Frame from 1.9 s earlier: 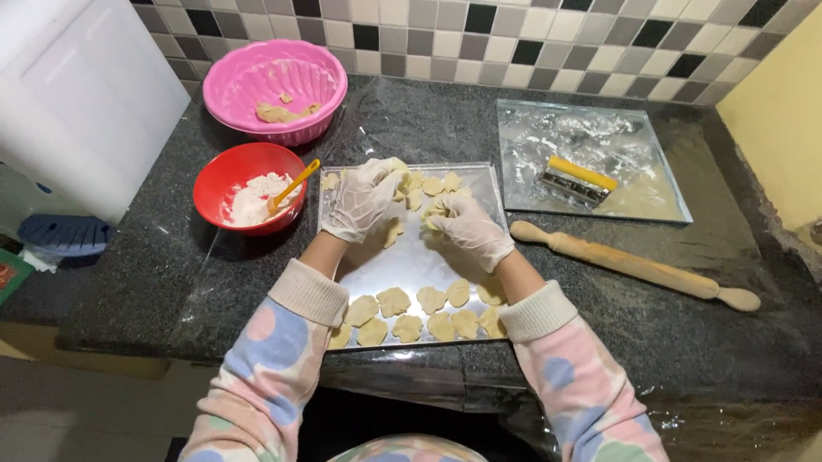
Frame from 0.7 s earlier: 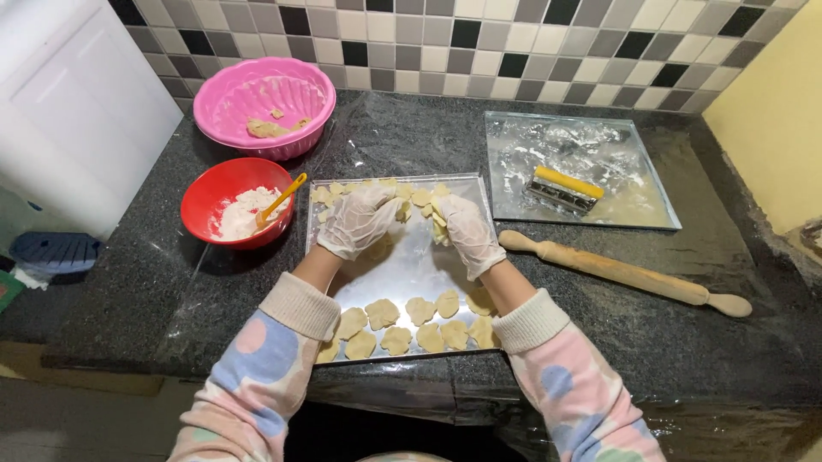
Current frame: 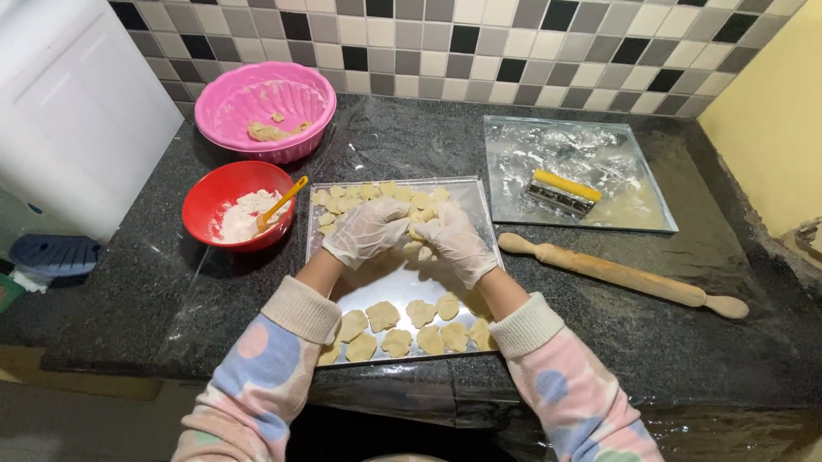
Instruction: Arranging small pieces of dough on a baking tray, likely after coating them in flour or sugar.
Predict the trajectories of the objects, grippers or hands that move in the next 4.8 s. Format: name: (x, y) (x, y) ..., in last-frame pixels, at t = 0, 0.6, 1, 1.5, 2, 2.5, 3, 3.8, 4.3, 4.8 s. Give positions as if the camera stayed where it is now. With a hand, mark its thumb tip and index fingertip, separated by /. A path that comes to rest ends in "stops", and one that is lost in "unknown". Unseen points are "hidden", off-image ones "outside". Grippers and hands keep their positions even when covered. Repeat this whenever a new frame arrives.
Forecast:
handful of dough pieces: (414, 225) (416, 219) (412, 220) (412, 218) (416, 214) (416, 214) (415, 211) (425, 224) (416, 241) (412, 243)
flat dough piece: hidden hidden hidden hidden hidden hidden hidden (354, 265) (340, 288) (331, 291)
left hand: (407, 224)/(411, 216) (415, 217)/(420, 206) (411, 214)/(414, 205) (393, 206)/(401, 203) (413, 216)/(415, 211) (419, 214)/(417, 208) (424, 222)/(424, 217) (358, 282)/(357, 272) (342, 301)/(350, 303) (323, 297)/(338, 296)
right hand: (406, 227)/(413, 221) (414, 228)/(417, 229) (408, 227)/(412, 232) (419, 221)/(414, 222) (420, 208)/(413, 212) (417, 209)/(419, 216) (413, 209)/(414, 201) (427, 222)/(426, 228) (411, 238)/(414, 242) (407, 242)/(416, 247)

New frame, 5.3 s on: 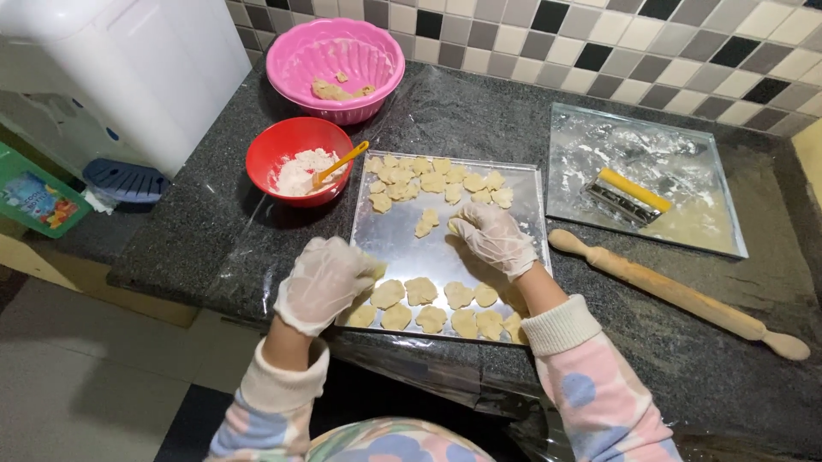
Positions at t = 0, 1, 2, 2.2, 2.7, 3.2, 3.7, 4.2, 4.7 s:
handful of dough pieces: (455, 226) (465, 203) (459, 203) (464, 206) (462, 198) (470, 199) (467, 197) (458, 206) (459, 202)
left hand: (374, 283)/(369, 286) (454, 187)/(463, 177) (455, 205)/(460, 201) (458, 206)/(463, 199) (449, 198)/(450, 188) (455, 209)/(458, 192) (463, 205)/(465, 195) (448, 204)/(451, 195) (450, 199)/(451, 194)
right hand: (452, 224)/(453, 225) (460, 199)/(457, 195) (459, 202)/(465, 195) (460, 205)/(466, 200) (466, 199)/(465, 197) (478, 196)/(472, 202) (464, 204)/(463, 210) stops

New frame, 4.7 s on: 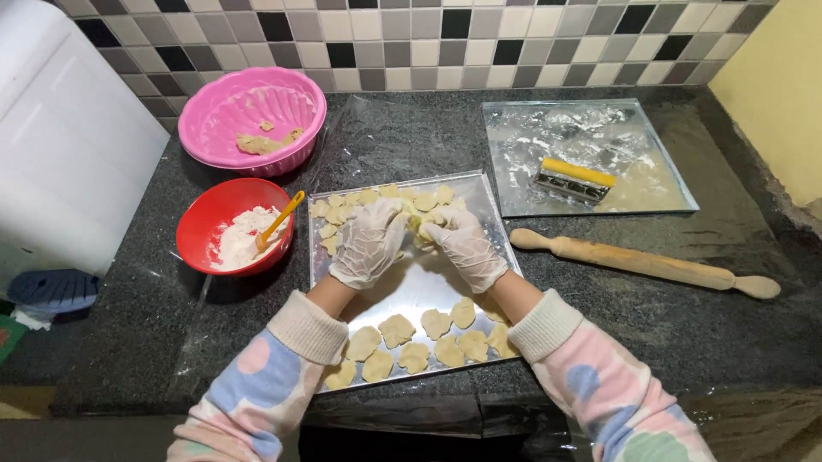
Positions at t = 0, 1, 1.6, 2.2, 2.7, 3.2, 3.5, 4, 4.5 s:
handful of dough pieces: (416, 225) (417, 232) (421, 229) (422, 241) (421, 229) (422, 231) (417, 231) (416, 226) (425, 227)
left hand: (407, 222)/(407, 217) (412, 223)/(407, 216) (416, 229)/(414, 221) (425, 254)/(423, 242) (412, 240)/(410, 232) (418, 227)/(421, 219) (413, 223)/(414, 217) (410, 225)/(407, 224) (419, 233)/(419, 223)
right hand: (419, 226)/(420, 228) (408, 247)/(405, 239) (420, 234)/(419, 234) (410, 282)/(398, 225) (414, 243)/(415, 225) (420, 228)/(419, 236) (420, 232)/(425, 243) (421, 226)/(415, 230) (425, 228)/(422, 228)

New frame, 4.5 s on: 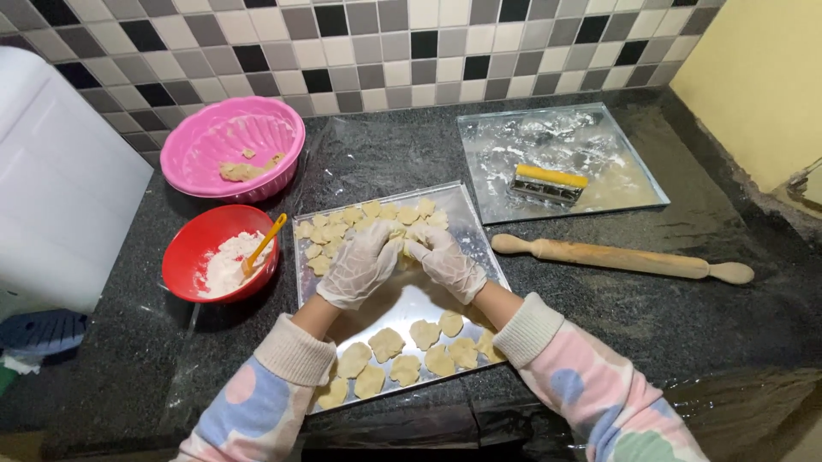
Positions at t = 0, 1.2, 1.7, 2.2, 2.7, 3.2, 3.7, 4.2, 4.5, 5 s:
handful of dough pieces: (403, 241) (399, 236) (400, 238) (400, 235) (400, 239) (406, 233) (399, 248) (337, 214) stops
left hand: (398, 247)/(398, 237) (398, 236)/(395, 227) (400, 240)/(399, 230) (389, 237)/(385, 230) (395, 239)/(393, 238) (403, 244)/(401, 238) (386, 250)/(380, 248) (342, 225)/(331, 219) (319, 205)/(324, 212) (329, 206)/(332, 214)
right hand: (403, 242)/(401, 242) (395, 238)/(398, 228) (398, 246)/(398, 240) (408, 236)/(408, 243) (398, 238)/(402, 224) (412, 231)/(411, 232) (398, 247)/(397, 246) (329, 336)/(332, 329) (340, 337)/(340, 327) (377, 278)/(378, 268)

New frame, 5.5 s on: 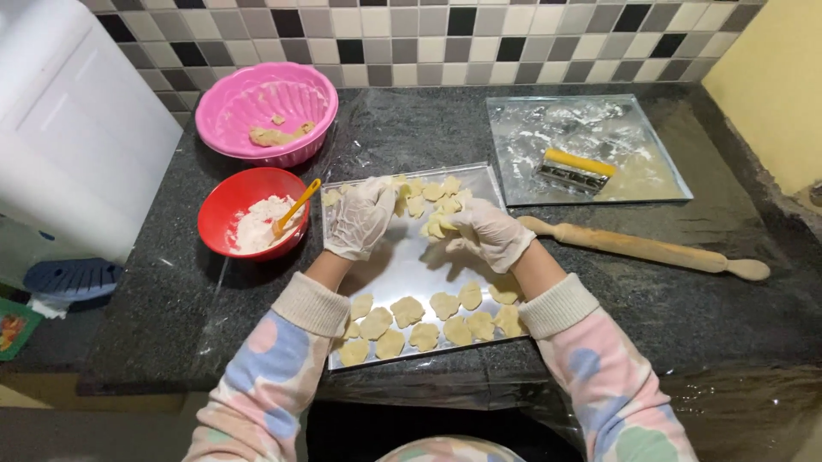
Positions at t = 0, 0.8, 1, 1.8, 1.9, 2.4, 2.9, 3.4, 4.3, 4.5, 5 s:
handful of dough pieces: (398, 194) (407, 196) (408, 199) (423, 227) (422, 226) (428, 223) (428, 220) (426, 212) (406, 192) stops
flat dough piece: hidden hidden hidden hidden hidden hidden hidden hidden (416, 267) (407, 277) (388, 288)
left hand: (397, 189)/(394, 199) (404, 197)/(398, 207) (407, 197)/(400, 208) (418, 235)/(407, 233) (427, 241)/(417, 236) (424, 241)/(411, 240) (429, 226)/(430, 213) (424, 208)/(430, 203) (404, 186)/(412, 192) (400, 193)/(407, 194) (402, 193)/(408, 189)
right hand: (434, 236)/(436, 228) (435, 203)/(432, 205) (432, 235)/(423, 210) (427, 243)/(423, 216) (425, 246)/(421, 212) (435, 249)/(421, 223) (433, 221)/(432, 224) (433, 209)/(434, 211) (409, 276)/(407, 270) (411, 273)/(406, 268) (395, 276)/(382, 277)

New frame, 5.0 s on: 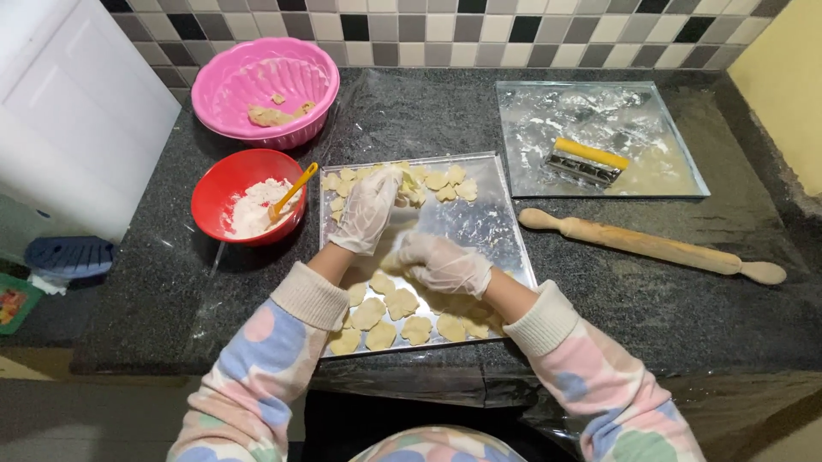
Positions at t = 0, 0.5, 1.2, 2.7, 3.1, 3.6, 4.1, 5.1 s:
handful of dough pieces: (407, 185) (398, 174) (405, 182) (428, 207) (427, 216) (429, 209) (433, 202) (431, 199)
left hand: (404, 186)/(411, 182) (395, 170)/(400, 165) (413, 183)/(413, 184) (422, 209)/(422, 206) (424, 202)/(430, 200) (431, 217)/(434, 194) (434, 208)/(433, 192) (429, 204)/(431, 189)
right hand: (394, 272)/(381, 273) (417, 210)/(424, 200) (414, 225)/(422, 219) (430, 212)/(439, 222) (436, 219)/(444, 235) (434, 210)/(429, 219) (436, 202)/(433, 206) (435, 207)/(436, 202)

